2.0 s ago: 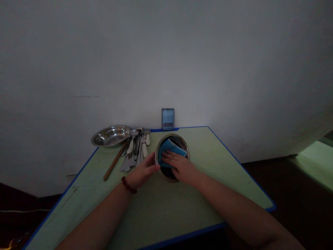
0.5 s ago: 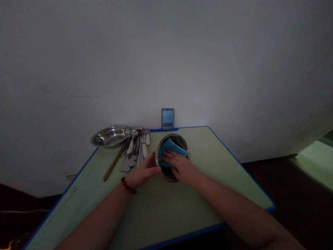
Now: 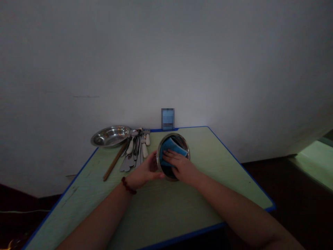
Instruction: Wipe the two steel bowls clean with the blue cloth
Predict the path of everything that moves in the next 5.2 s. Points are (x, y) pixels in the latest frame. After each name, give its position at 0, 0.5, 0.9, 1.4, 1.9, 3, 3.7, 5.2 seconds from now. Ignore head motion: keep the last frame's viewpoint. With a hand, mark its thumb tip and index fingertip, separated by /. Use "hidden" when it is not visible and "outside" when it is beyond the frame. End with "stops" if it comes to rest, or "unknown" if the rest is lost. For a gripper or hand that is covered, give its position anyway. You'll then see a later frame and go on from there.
left hand: (163, 176)/(166, 151) (164, 174)/(165, 152) (162, 171)/(166, 152) (160, 169)/(164, 153) (159, 165)/(164, 153) (162, 173)/(163, 149) (163, 179)/(165, 152) (162, 172)/(165, 152)

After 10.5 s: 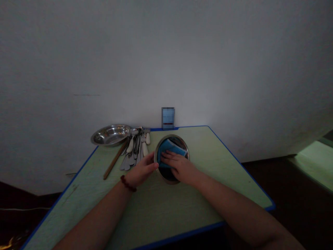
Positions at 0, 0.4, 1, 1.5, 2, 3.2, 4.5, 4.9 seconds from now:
blue cloth: (170, 149) (170, 150) (171, 149) (169, 151) (169, 151) (168, 148) (174, 141) (178, 138)
left hand: (159, 164)/(165, 152) (158, 163)/(166, 153) (159, 168)/(167, 150) (158, 162)/(164, 153) (157, 160)/(164, 155) (157, 156)/(164, 151) (154, 150)/(164, 149) (152, 149)/(164, 147)
right hand: (172, 167)/(158, 159) (172, 168)/(159, 159) (172, 167)/(158, 159) (172, 168)/(158, 162) (172, 169)/(157, 164) (173, 164)/(160, 157) (179, 157)/(167, 146) (182, 154)/(172, 141)

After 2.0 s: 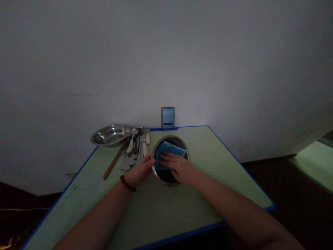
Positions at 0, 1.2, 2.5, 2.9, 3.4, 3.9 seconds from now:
blue cloth: (169, 151) (169, 148) (174, 141) (178, 138) (183, 134) (184, 135)
left hand: (157, 160)/(164, 155) (157, 156)/(164, 151) (154, 150)/(164, 149) (152, 149)/(164, 147) (150, 149)/(161, 150) (148, 148)/(159, 149)
right hand: (172, 169)/(157, 163) (173, 164)/(160, 157) (179, 157)/(167, 146) (182, 154)/(172, 141) (186, 150)/(178, 136) (188, 148)/(179, 135)

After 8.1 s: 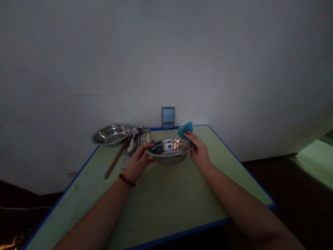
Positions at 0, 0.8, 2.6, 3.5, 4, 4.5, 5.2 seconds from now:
blue cloth: (185, 131) (186, 131) (186, 133) (190, 136) (191, 135) (192, 134) (198, 130)
left hand: (150, 150)/(152, 148) (151, 151)/(154, 151) (152, 149)/(154, 151) (154, 148)/(153, 149) (157, 153)/(158, 150) (158, 155)/(159, 151) (159, 155)/(159, 152)
right hand: (192, 145)/(183, 135) (193, 143)/(185, 132) (192, 144)/(188, 131) (191, 145)/(188, 132) (192, 144)/(189, 133) (193, 143)/(189, 132) (199, 138)/(199, 126)

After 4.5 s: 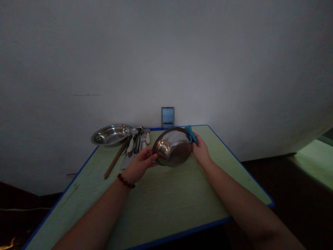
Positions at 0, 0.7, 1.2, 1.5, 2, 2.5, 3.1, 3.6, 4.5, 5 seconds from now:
blue cloth: (191, 134) (198, 130) (189, 129) (185, 131) (181, 134) stops
right hand: (193, 143)/(189, 132) (199, 138)/(199, 126) (194, 144)/(189, 129) (189, 148)/(182, 134) (185, 151)/(175, 140) (182, 156)/(170, 146) stops

